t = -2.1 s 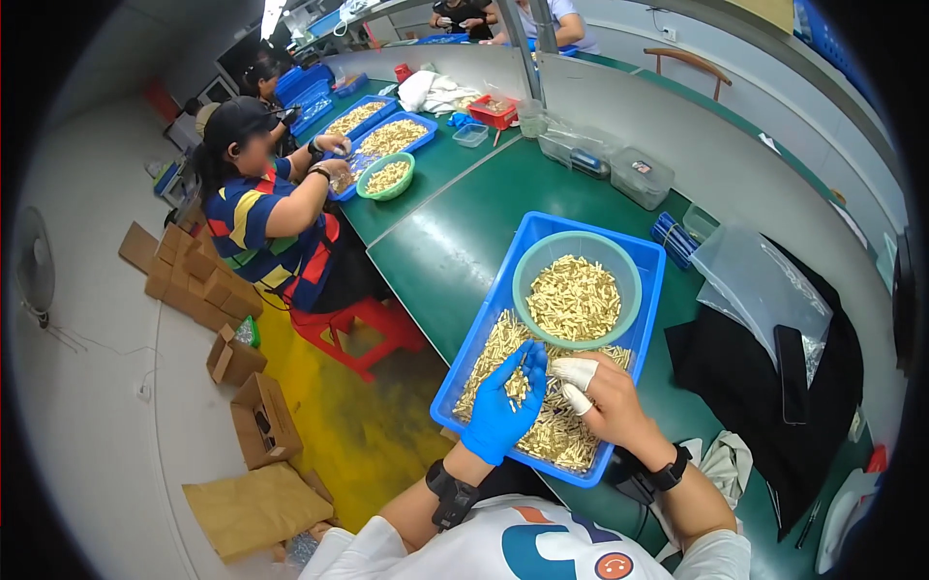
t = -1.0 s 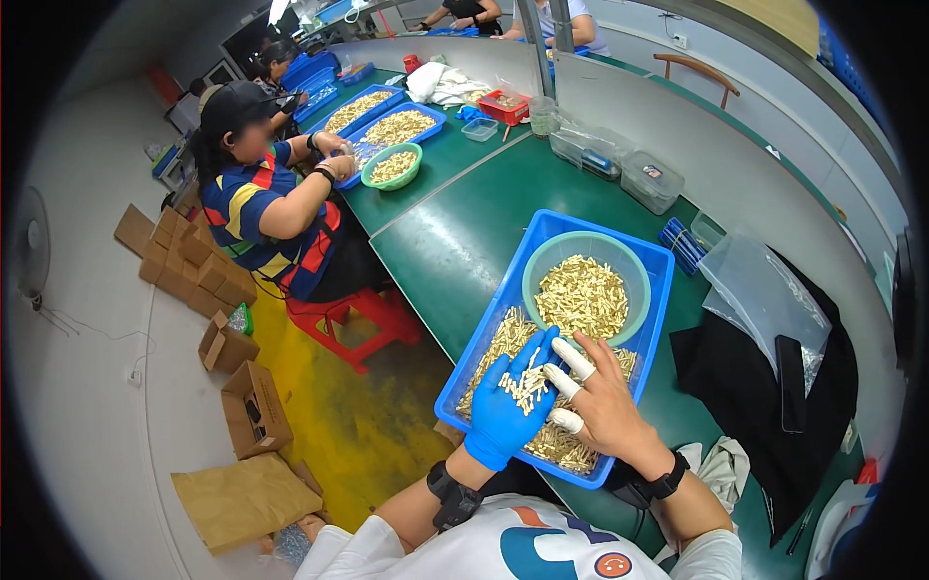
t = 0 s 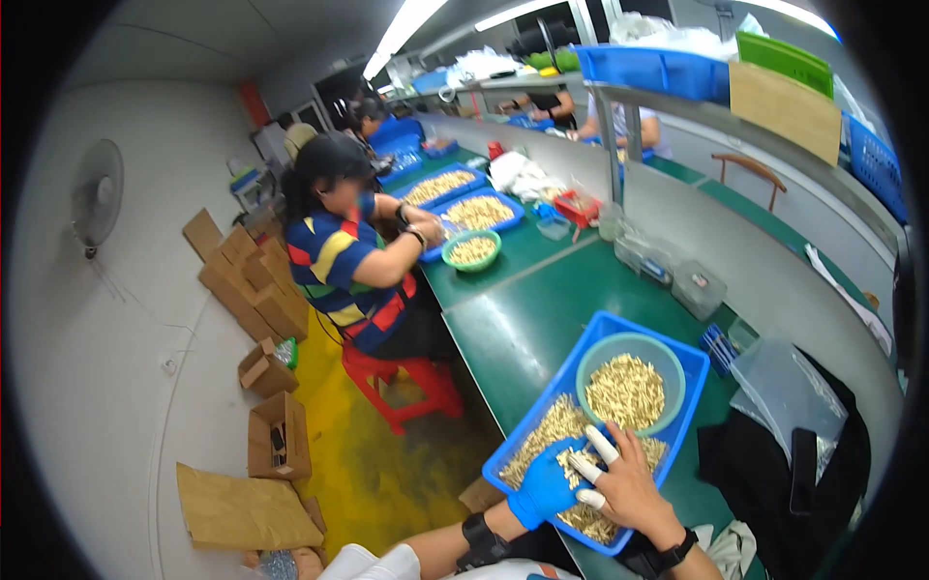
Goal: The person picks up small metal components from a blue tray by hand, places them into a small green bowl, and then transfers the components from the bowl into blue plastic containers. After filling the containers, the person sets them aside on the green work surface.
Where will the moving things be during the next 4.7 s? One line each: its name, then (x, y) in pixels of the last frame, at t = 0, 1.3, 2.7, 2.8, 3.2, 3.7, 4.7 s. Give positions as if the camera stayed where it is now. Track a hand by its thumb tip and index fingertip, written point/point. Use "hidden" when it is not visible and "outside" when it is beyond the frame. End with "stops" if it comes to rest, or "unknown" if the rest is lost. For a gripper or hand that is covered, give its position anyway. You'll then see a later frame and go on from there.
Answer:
handful of small brass components: (575, 464) (579, 453) (585, 450) (590, 450) (589, 451) (589, 446) (564, 451)
left hand: (561, 440)/(592, 427) (580, 443)/(594, 425) (586, 446)/(598, 427) (594, 455)/(602, 427) (602, 454)/(611, 423) (602, 455)/(599, 431) (549, 427)/(584, 408)
right hand: (576, 494)/(572, 458) (594, 478)/(588, 449) (589, 479)/(589, 436) (589, 475)/(592, 425) (524, 436)/(484, 361) (569, 445)/(566, 445) (575, 484)/(569, 453)

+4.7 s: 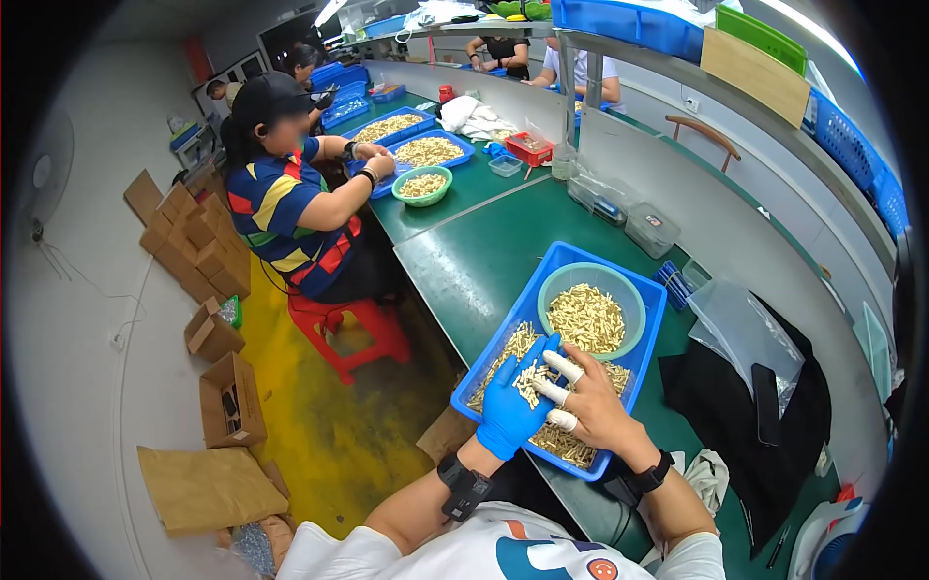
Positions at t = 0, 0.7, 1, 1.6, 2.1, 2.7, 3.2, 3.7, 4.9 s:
handful of small brass components: (531, 381) (530, 383) (532, 381) (546, 340) hidden hidden hidden hidden hidden
handful of small brass components: hidden hidden hidden hidden hidden hidden (549, 414) (537, 389) (532, 384)
left hand: (515, 356)/(549, 337) (516, 356)/(548, 340) (515, 356)/(548, 337) (537, 311)/(559, 303) (526, 407)/(510, 390) (581, 454)/(570, 436) (571, 392)/(575, 397) (528, 363)/(555, 360) (518, 358)/(552, 346)
right hand: (547, 414)/(538, 382) (556, 398)/(552, 368) (571, 389)/(566, 364) (595, 367)/(594, 337) (601, 358)/(599, 331) (594, 364)/(592, 338) (596, 363)/(594, 339) (588, 375)/(584, 351) (553, 407)/(553, 368)

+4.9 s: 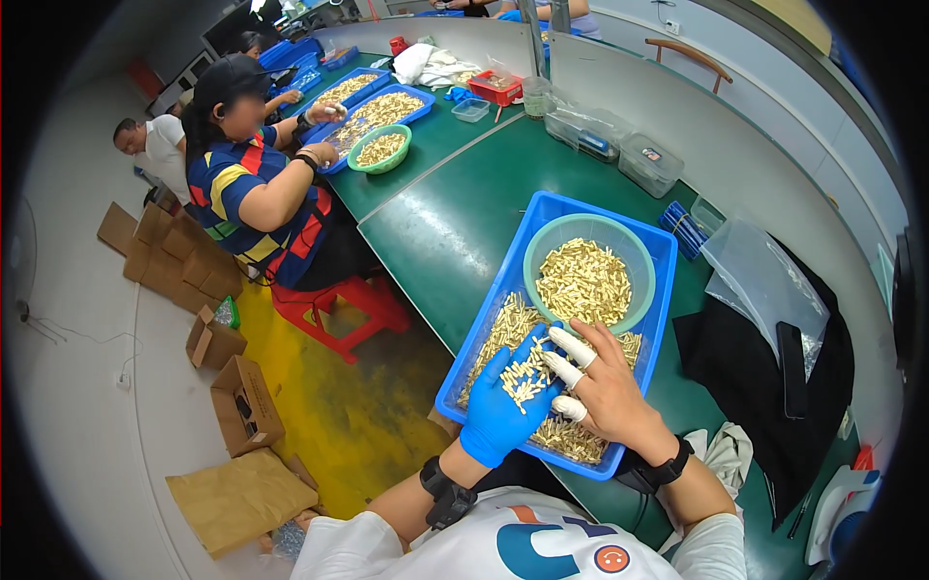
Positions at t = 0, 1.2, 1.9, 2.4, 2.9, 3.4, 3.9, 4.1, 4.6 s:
right hand: (551, 404)/(548, 359) (551, 401)/(543, 364) (545, 427)/(528, 387) (565, 386)/(558, 353) (557, 395)/(548, 361) (549, 406)/(537, 367) (566, 381)/(565, 344) (565, 382)/(564, 349) (571, 378)/(563, 352)

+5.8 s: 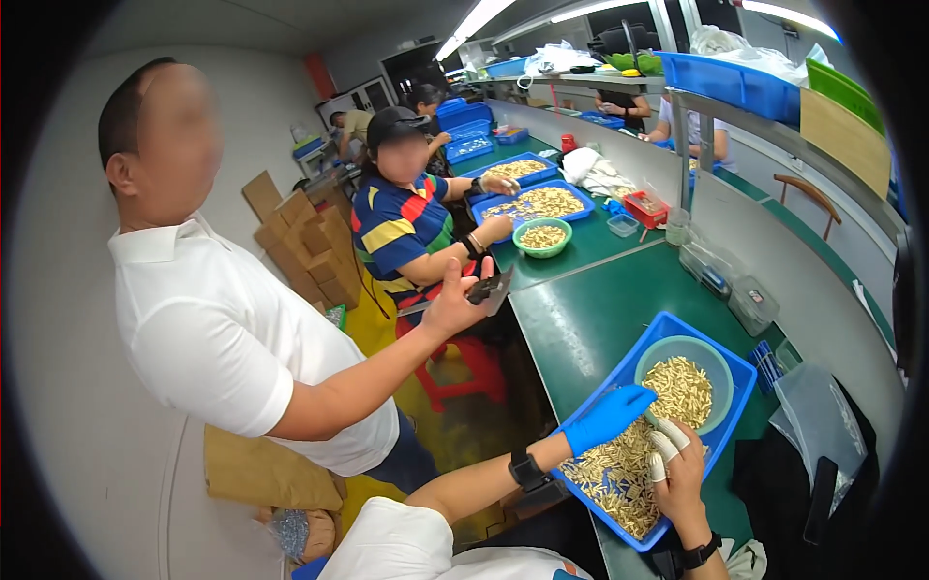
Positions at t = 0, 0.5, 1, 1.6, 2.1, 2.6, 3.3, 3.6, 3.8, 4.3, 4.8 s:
left hand: (651, 399)/(654, 399) (626, 439)/(625, 423) (629, 441)/(627, 428) (626, 439)/(623, 428) (617, 455)/(609, 438) (604, 472)/(594, 450) (641, 527)/(636, 510) (640, 527)/(636, 516) (644, 521)/(641, 512) (650, 493)/(650, 490) (624, 441)/(638, 433)

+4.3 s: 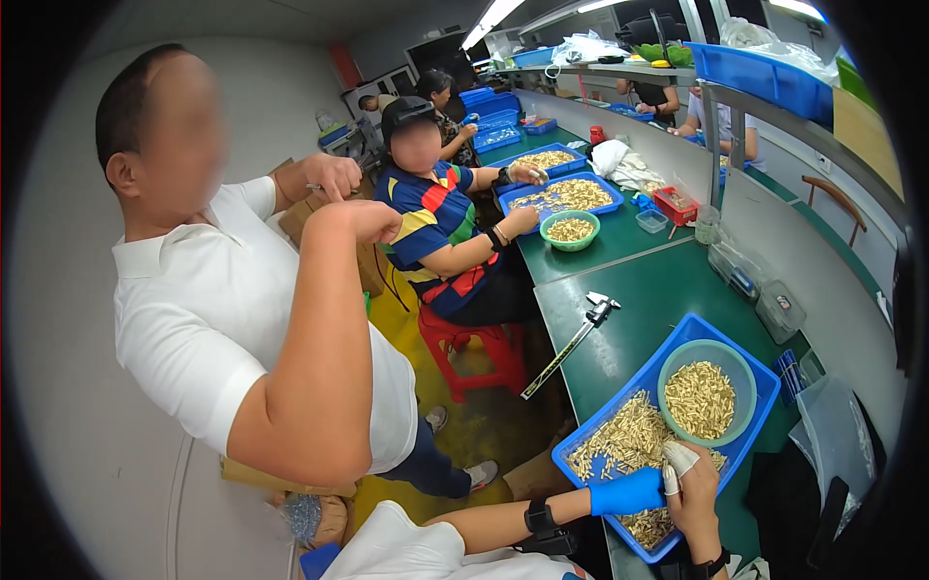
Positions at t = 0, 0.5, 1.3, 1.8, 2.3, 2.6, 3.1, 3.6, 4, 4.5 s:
left hand: (668, 502)/(668, 499) (647, 448)/(661, 440) (626, 427)/(659, 420) (627, 427)/(661, 419) (630, 431)/(663, 425) (625, 429)/(659, 420) (633, 430)/(667, 424) (623, 420)/(658, 415) (626, 428)/(661, 423) (624, 422)/(659, 415)
right hand: (669, 471)/(670, 449) (666, 469)/(673, 444) (629, 498)/(634, 468) (637, 490)/(640, 461) (638, 485)/(644, 453) (665, 473)/(671, 443) (636, 489)/(642, 455) (646, 478)/(655, 447) (651, 478)/(660, 449) (656, 474)/(664, 445)

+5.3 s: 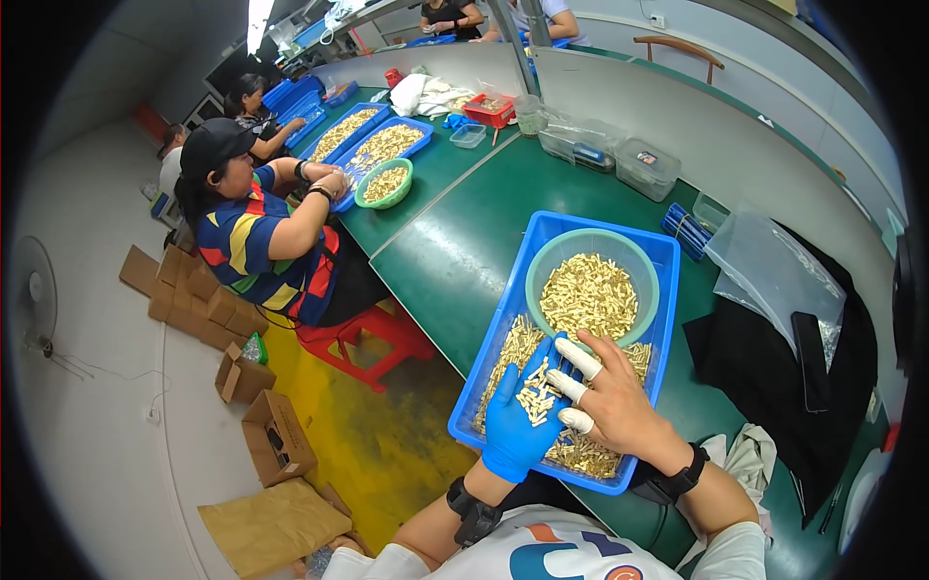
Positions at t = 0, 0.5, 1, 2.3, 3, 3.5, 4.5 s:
handful of small brass components: (537, 394) (536, 391) (537, 400) (533, 393) (527, 378) hidden hidden
left hand: (511, 365)/(551, 341) (508, 363)/(547, 339) (505, 366)/(552, 342) (511, 365)/(556, 339) (513, 351)/(540, 326) (582, 366)/(587, 346) (565, 407)/(572, 394)
right hand: (562, 417)/(552, 377) (572, 408)/(565, 374) (561, 416)/(551, 377) (553, 432)/(541, 390) (574, 403)/(568, 373) (584, 416)/(581, 394) (572, 414)/(570, 391)

